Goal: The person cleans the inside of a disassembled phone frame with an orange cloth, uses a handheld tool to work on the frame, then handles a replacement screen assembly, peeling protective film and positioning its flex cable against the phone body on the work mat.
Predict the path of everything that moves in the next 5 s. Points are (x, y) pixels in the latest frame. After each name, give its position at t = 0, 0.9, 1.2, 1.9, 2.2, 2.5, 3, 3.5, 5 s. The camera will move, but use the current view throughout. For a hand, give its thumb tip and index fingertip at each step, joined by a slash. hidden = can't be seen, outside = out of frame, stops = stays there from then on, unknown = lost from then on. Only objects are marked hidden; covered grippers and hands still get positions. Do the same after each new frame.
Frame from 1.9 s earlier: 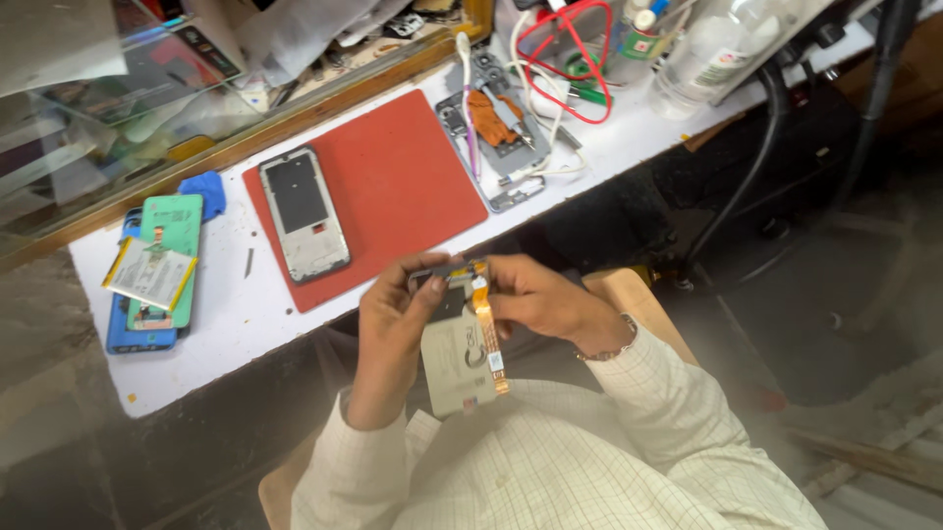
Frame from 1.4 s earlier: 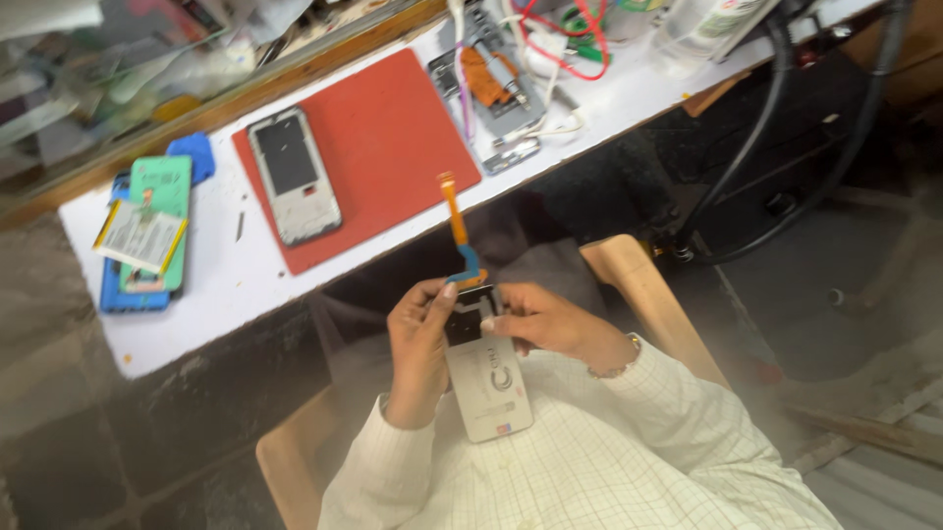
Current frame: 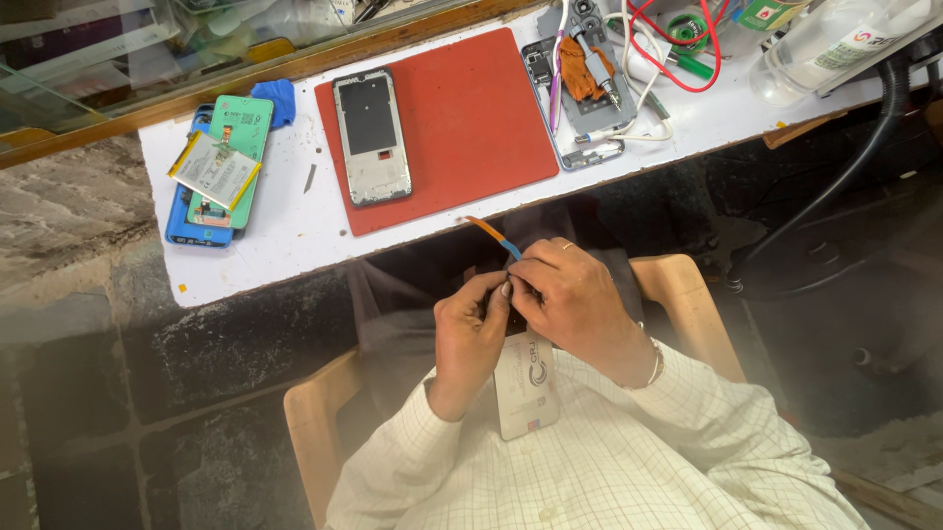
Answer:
silver-backed screen assembly with flex cable: (520, 368) (525, 363) (520, 328) (478, 127) (482, 133) (483, 135) (483, 133) (483, 133) (484, 142)
left hand: (506, 286)/(514, 275) (507, 289)/(512, 279) (483, 253)/(488, 240) outside/(457, 2) (455, 20)/(453, 38) (467, 44)/(466, 54) (470, 50)/(469, 69) (465, 52)/(467, 69) (453, 8)/(461, 30)
right hand: (517, 281)/(518, 274) (525, 268)/(528, 260) (537, 274)/(534, 221) (481, 90)/(487, 46) (485, 94)/(492, 65) (481, 65)/(481, 74) (470, 62)/(467, 69) (471, 66)/(466, 68) (476, 69)/(482, 38)

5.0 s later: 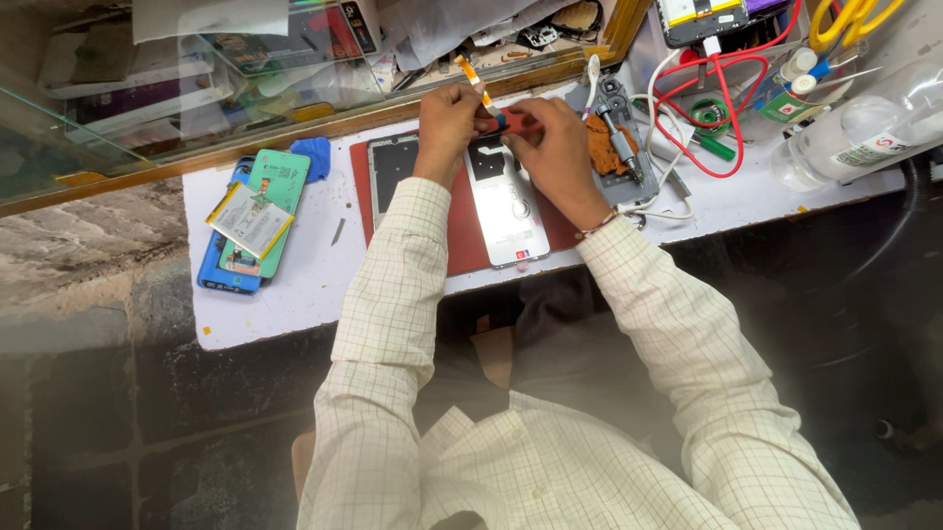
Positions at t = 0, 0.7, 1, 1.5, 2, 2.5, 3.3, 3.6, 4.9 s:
left hand: (485, 75)/(491, 95) (493, 80)/(491, 96) (493, 80)/(492, 95) (503, 110)/(502, 115) (498, 114)/(498, 119) (509, 181)/(478, 148) (522, 233)/(490, 188) (493, 206)/(470, 137) (489, 205)/(498, 137)
right hand: (504, 134)/(511, 107) (493, 146)/(497, 137) (521, 182)/(527, 170) (596, 291)/(602, 275) (634, 381)/(611, 383) (538, 185)/(546, 138) (500, 134)/(499, 78) (512, 153)/(512, 145) (517, 180)/(515, 170)

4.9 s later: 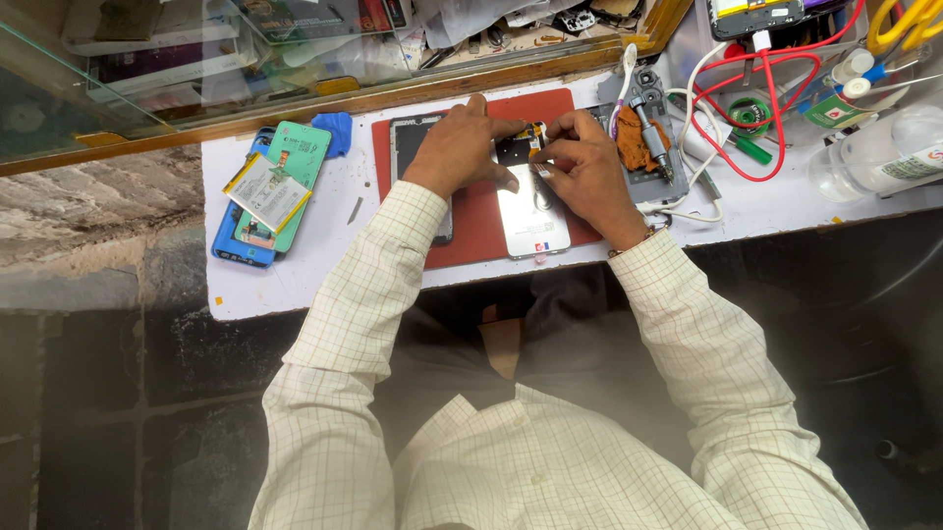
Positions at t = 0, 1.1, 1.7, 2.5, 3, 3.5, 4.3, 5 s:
green-backed screen assembly: (283, 185) (283, 185) (283, 185) (283, 185) (283, 185) (283, 185) (303, 174) (309, 176)
white phone battery with yellow edges: (268, 191) (268, 191) (268, 191) (268, 191) (268, 191) (268, 191) (283, 183) (295, 180)
left hand: (508, 194)/(522, 124) (512, 191)/(522, 135) (510, 190)/(520, 135) (511, 188)/(515, 127) (514, 185)/(511, 141) (336, 232)/(273, 215) (321, 230)/(257, 214) (335, 235)/(263, 218)
right hand: (538, 170)/(537, 160) (543, 172)/(539, 163) (548, 145)/(538, 126) (556, 155)/(545, 140) (559, 178)/(536, 147) (533, 222)/(533, 197) (305, 195)/(320, 164) (308, 167)/(321, 174)

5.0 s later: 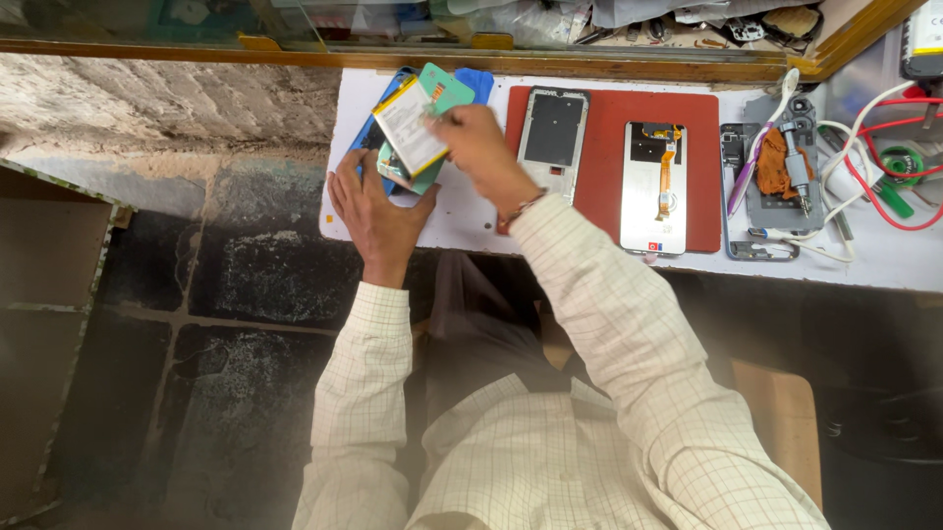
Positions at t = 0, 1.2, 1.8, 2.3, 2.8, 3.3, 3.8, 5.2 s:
green-backed screen assembly: (427, 125) (581, 125) (687, 177) (705, 183) (684, 192) (702, 195) (740, 186) (747, 172)
white phone battery with yellow edges: (411, 127) (434, 111) stops
small whitish film strip: hidden (502, 167) (566, 147) (581, 145) (578, 153) (587, 157) (608, 156) (616, 187)
left hand: (433, 189)/(376, 155) (539, 207)/(481, 136) (562, 180)/(559, 164) (578, 182)/(572, 163) (586, 186)/(579, 179) (587, 191)/(581, 186) (593, 196)/(588, 170) (606, 220)/(603, 216)
right hand: (426, 117)/(433, 127) (561, 167)/(549, 154) (600, 189)/(611, 167) (610, 191)/(621, 171) (600, 203)/(620, 179) (615, 202)/(634, 179) (641, 193)/(656, 176) (632, 203)/(667, 183)

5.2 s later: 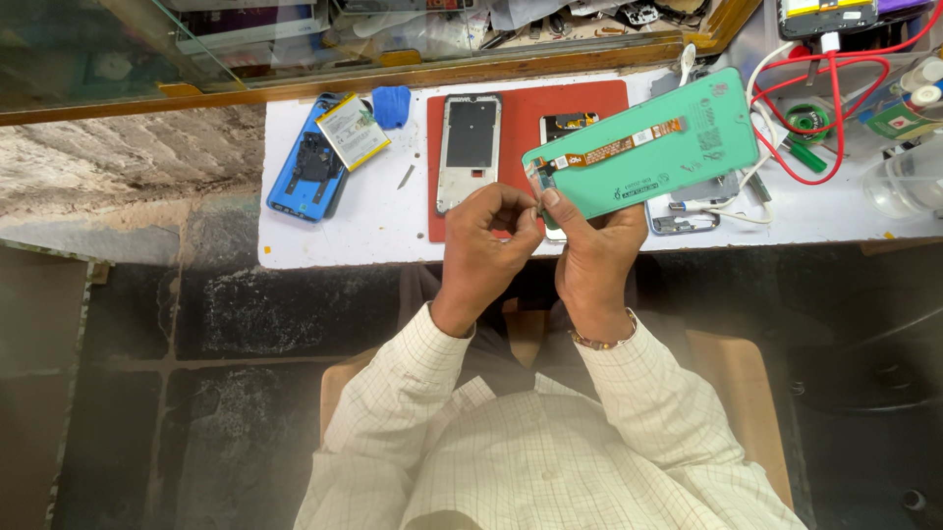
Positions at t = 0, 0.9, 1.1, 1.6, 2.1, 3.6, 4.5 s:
green-backed screen assembly: (642, 150) (662, 167) (667, 177) (685, 179) (693, 180) (627, 219) (561, 234)
small whitish film strip: (533, 181) (543, 172) (548, 172) (560, 172) (560, 175) (549, 146) (551, 164)
left hand: (532, 214)/(529, 211) (546, 191)/(535, 182) (550, 195)/(540, 190) (561, 193)/(549, 194) (560, 198)/(549, 198) (532, 159)/(527, 149) (527, 181)/(535, 157)
right hand: (548, 194)/(578, 171) (565, 191)/(574, 175) (569, 191)/(578, 179) (581, 189)/(593, 176) (585, 191)/(599, 182) (551, 226)/(566, 187) (563, 180)/(550, 172)

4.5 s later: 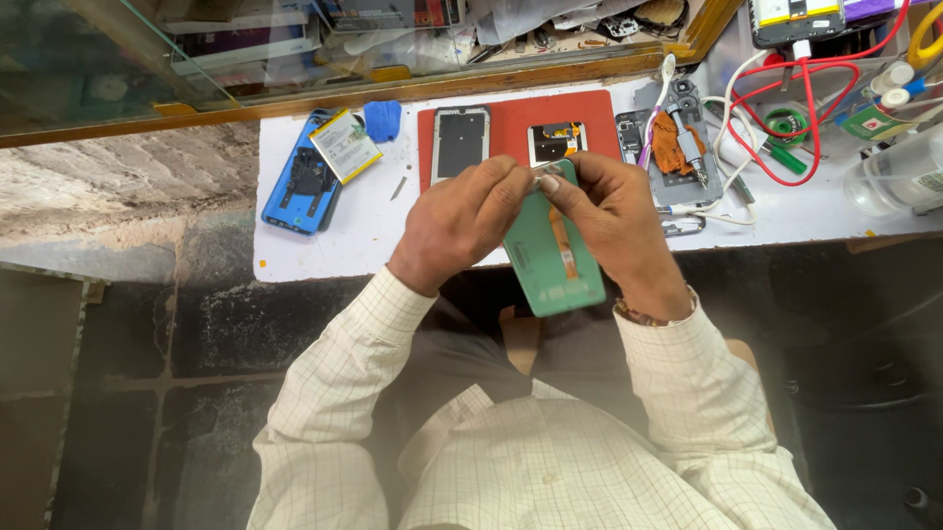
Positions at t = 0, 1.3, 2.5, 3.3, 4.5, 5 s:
green-backed screen assembly: (551, 240) (564, 256) (553, 272) (548, 286) (359, 142) (343, 156)
small whitish film strip: (539, 172) (535, 181) (517, 203) (512, 216) (249, 283) (323, 292)
left hand: (516, 189)/(522, 165) (531, 187)/(523, 174) (512, 200)/(512, 202) (503, 212)/(509, 214) (240, 278)/(246, 273) (316, 287)/(318, 280)
right hand: (552, 187)/(539, 180) (540, 203)/(532, 201) (532, 224)/(520, 223) (529, 240)/(512, 235) (411, 114)/(405, 107) (380, 116)/(388, 101)

